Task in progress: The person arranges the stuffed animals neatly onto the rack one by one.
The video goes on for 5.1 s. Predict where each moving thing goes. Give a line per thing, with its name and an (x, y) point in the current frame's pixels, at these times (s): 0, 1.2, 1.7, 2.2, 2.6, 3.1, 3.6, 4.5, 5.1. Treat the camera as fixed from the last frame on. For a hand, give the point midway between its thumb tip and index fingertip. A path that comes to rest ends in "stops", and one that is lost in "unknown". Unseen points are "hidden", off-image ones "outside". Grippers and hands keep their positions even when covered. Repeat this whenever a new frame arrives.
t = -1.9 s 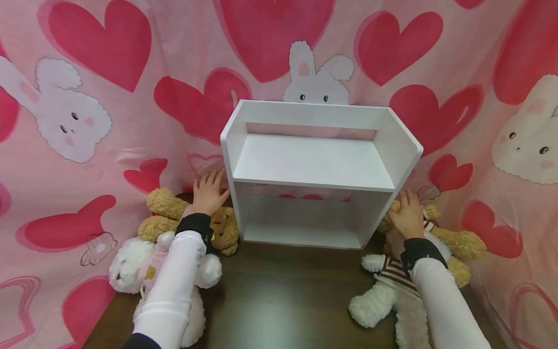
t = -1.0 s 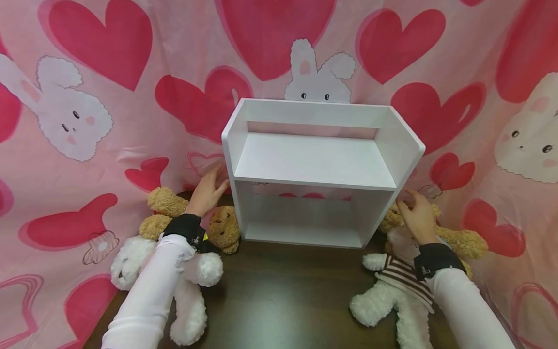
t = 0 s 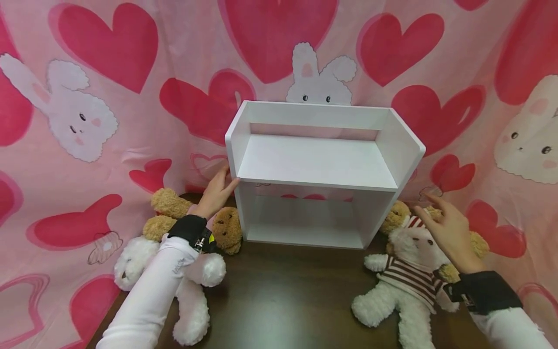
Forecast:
white teddy bear in brown-striped sweater: (412, 278) (412, 278) (412, 278) (412, 278) (412, 278) (412, 278) (411, 278) (416, 275) (431, 260)
right hand: (425, 202) (457, 243) (459, 259) (452, 266) (431, 274) (431, 282) (428, 286) (433, 283) (450, 258)

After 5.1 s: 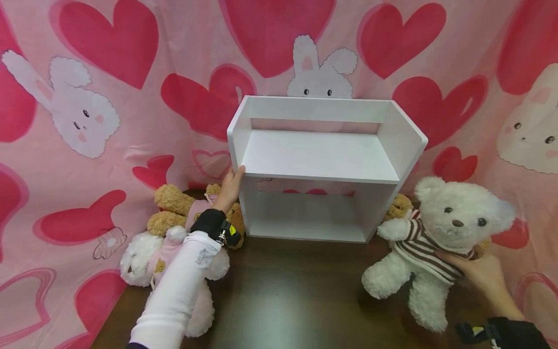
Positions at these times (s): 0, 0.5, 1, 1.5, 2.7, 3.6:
white teddy bear in brown-striped sweater: (432, 250) (434, 225) (441, 195) (435, 172) (393, 113) hidden
right hand: (453, 250) (454, 219) (466, 182) (470, 159) (427, 103) unknown

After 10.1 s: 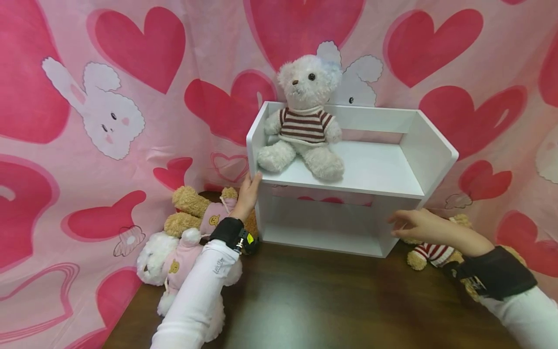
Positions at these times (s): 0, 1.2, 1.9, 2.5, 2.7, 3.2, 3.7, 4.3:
right hand: (392, 232) (437, 220) (450, 210) (449, 215) (449, 217) (445, 221) (441, 226) (442, 231)

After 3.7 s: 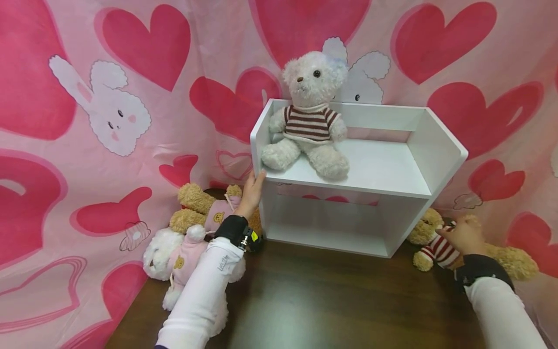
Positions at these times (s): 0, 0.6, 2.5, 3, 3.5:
tan teddy bear in red-striped sweater: (446, 246) (448, 244) hidden hidden (476, 253)

